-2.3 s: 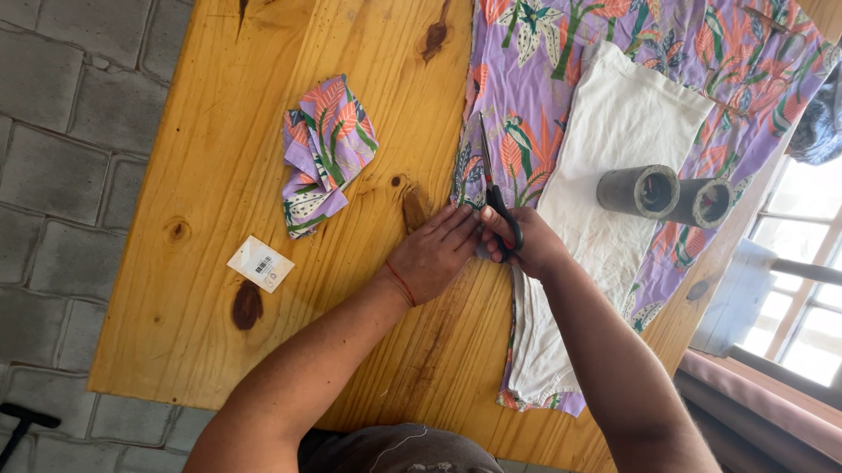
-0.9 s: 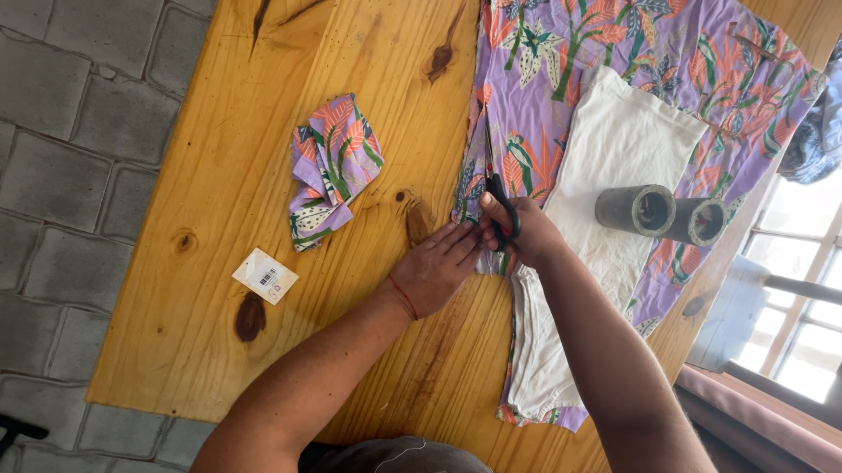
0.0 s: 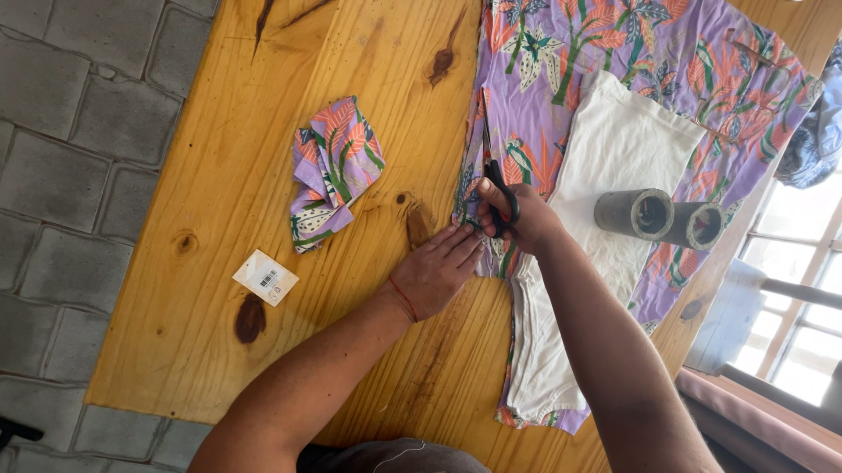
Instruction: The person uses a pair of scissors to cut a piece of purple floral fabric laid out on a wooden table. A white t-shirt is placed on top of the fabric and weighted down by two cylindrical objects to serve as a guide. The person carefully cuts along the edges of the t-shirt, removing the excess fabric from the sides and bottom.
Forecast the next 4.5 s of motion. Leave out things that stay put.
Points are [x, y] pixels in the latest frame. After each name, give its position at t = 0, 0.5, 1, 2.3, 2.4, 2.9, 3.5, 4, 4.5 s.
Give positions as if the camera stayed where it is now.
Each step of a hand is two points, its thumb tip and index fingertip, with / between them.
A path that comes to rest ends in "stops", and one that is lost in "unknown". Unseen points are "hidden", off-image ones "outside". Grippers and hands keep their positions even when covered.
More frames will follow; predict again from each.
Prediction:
black-handled scissors: [492, 167] [491, 154] [492, 146] [492, 123] [489, 123] [536, 320] [462, 416] [283, 335] [138, 146]
narrow strip of purple floral fabric: [470, 189] [469, 189] [469, 188] [469, 188] [467, 190] [438, 319] [568, 171] stops
left hand: [467, 263]/[484, 246] [467, 263]/[483, 245] [467, 265]/[483, 246] [465, 265]/[482, 247] [468, 262]/[480, 246] [437, 373]/[439, 371] [346, 466]/[359, 447] [117, 375]/[140, 353] outside
right hand: [478, 178]/[480, 212] [479, 168]/[482, 203] [479, 158]/[482, 194] [477, 134]/[488, 173] [476, 137]/[489, 173] [511, 357]/[519, 364] [436, 456]/[442, 450] [225, 368]/[263, 345] [82, 145]/[122, 161]

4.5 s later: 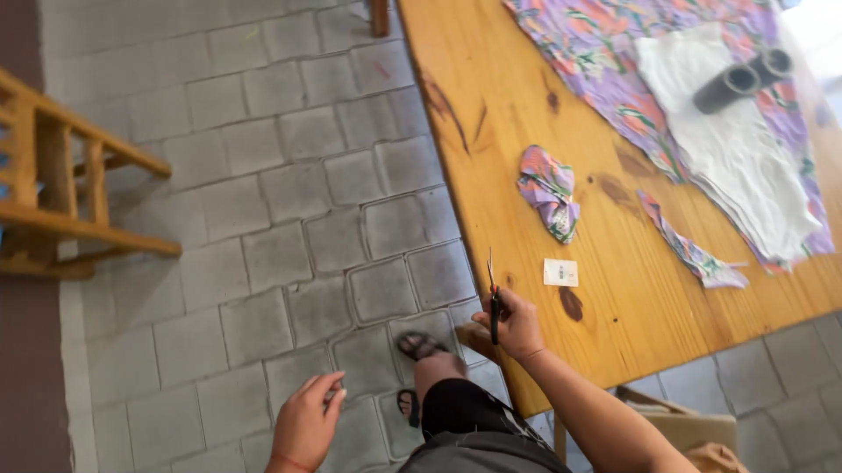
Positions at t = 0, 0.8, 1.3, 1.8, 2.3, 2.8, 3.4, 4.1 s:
black-handled scissors: [493, 296] [551, 264] [599, 251] [599, 212] [600, 211] [601, 183] [584, 136] [596, 134]
left hand: [341, 392]/[343, 377] [397, 245]/[399, 241] [520, 141]/[534, 129] [563, 131]/[560, 130] [575, 126]/[567, 127] [570, 125]/[561, 127] stops
right hand: [472, 315]/[488, 311] [532, 272]/[539, 277] [585, 262]/[589, 266] [583, 227]/[590, 233] [593, 226]/[600, 233] [587, 192]/[592, 191] [568, 148]/[581, 150] [570, 143]/[575, 145]

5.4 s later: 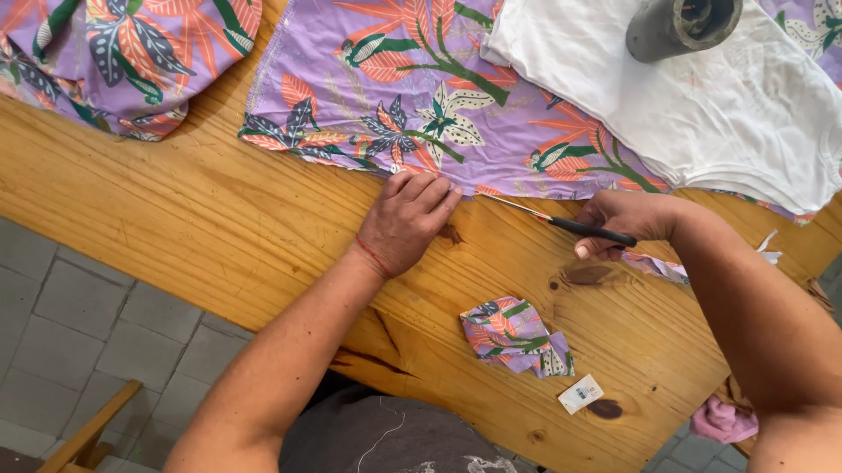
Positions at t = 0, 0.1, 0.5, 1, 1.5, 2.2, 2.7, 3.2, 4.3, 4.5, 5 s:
black-handled scissors: [553, 221] [550, 217] [539, 209] [535, 207] [536, 211] [528, 208] [528, 204] [521, 202] [509, 200] stops
left hand: [452, 206]/[457, 194] [450, 210]/[455, 196] [449, 221]/[455, 199] [448, 224]/[454, 201] [450, 226]/[454, 199] [447, 226]/[452, 204] [442, 223]/[450, 205] [440, 221]/[451, 203] [397, 200]/[407, 178] [397, 197]/[404, 184] [411, 180]/[412, 182]
right hand: [575, 263]/[596, 256] [573, 261]/[591, 252] [562, 248]/[579, 238] [559, 245]/[583, 235] [560, 247]/[584, 237] [552, 246]/[576, 237] [552, 243]/[578, 234] [544, 245]/[572, 234] [535, 238]/[553, 229] stops

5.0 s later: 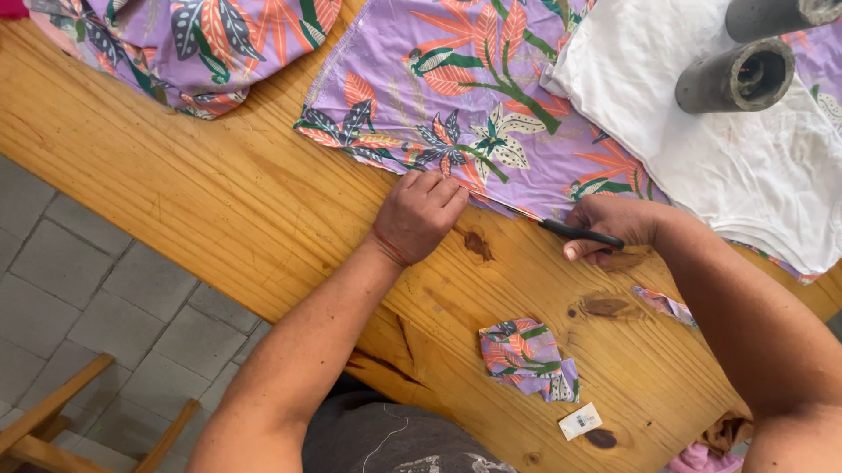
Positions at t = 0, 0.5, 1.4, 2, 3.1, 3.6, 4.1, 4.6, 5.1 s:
black-handled scissors: [545, 223] [544, 223] [544, 223] [544, 222] [544, 218] [542, 218] [532, 216] [526, 215] [523, 214]
left hand: [461, 193]/[460, 195] [464, 190]/[457, 197] [465, 192]/[458, 198] [460, 202]/[451, 209] [470, 237]/[465, 206] [456, 228]/[461, 205] [447, 220]/[459, 201] stops
right hand: [566, 264]/[586, 255] [566, 264]/[588, 255] [567, 263]/[587, 254] [566, 264]/[586, 255] [566, 262]/[593, 248] [564, 259]/[589, 249] [552, 258]/[574, 247] [548, 257]/[568, 245] [542, 253]/[563, 244]

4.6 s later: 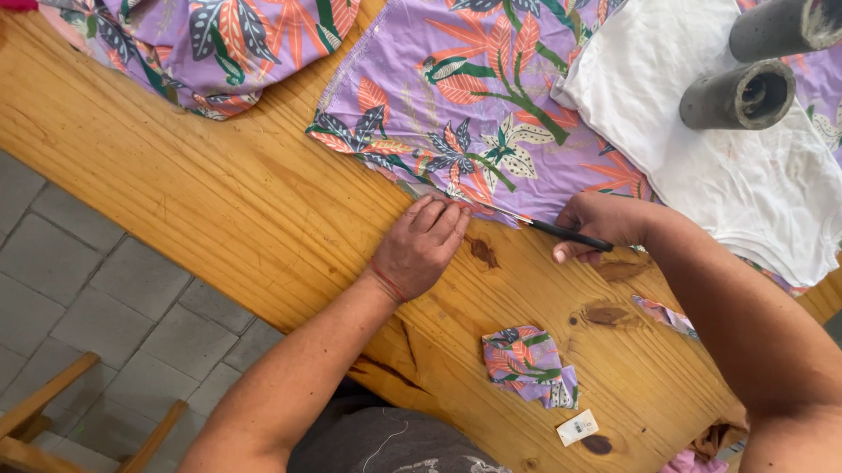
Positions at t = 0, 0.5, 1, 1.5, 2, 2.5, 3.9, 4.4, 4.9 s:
black-handled scissors: [534, 223] [531, 222] [522, 219] [511, 215] [510, 216] [512, 216] [511, 215] [507, 214] [495, 208]
left hand: [457, 227]/[468, 211] [455, 229]/[467, 212] [453, 229]/[464, 213] [451, 229]/[462, 215] [408, 185]/[413, 175] [415, 163]/[412, 169] [417, 193]/[414, 189] [415, 213]/[414, 192] [411, 211]/[413, 193]
right hand: [555, 266]/[575, 254] [550, 262]/[569, 253] [541, 259]/[563, 252] [529, 254]/[551, 247] [527, 257]/[550, 251] [532, 255]/[552, 249] [530, 254]/[551, 246] [525, 252]/[545, 245] [511, 250]/[534, 241]

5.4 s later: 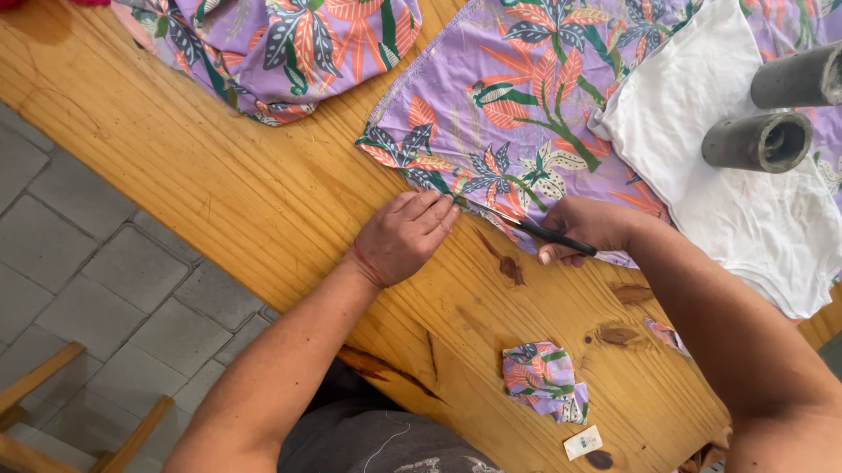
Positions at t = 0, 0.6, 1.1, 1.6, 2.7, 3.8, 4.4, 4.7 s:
black-handled scissors: [524, 225] [516, 222] [508, 218] [500, 214] [474, 201] [446, 185] [427, 173] [419, 168]
left hand: [452, 226]/[457, 210] [451, 225]/[455, 208] [446, 223]/[453, 208] [444, 222]/[451, 207] [433, 217]/[444, 208] [430, 216]/[440, 210] [428, 214]/[438, 205] [427, 213]/[439, 203]
right hand: [538, 266]/[558, 259] [528, 263]/[549, 255] [521, 260]/[538, 254] [511, 254]/[533, 249] [483, 243]/[510, 240] [453, 227]/[485, 225] [437, 216]/[467, 213] [429, 208]/[460, 205]

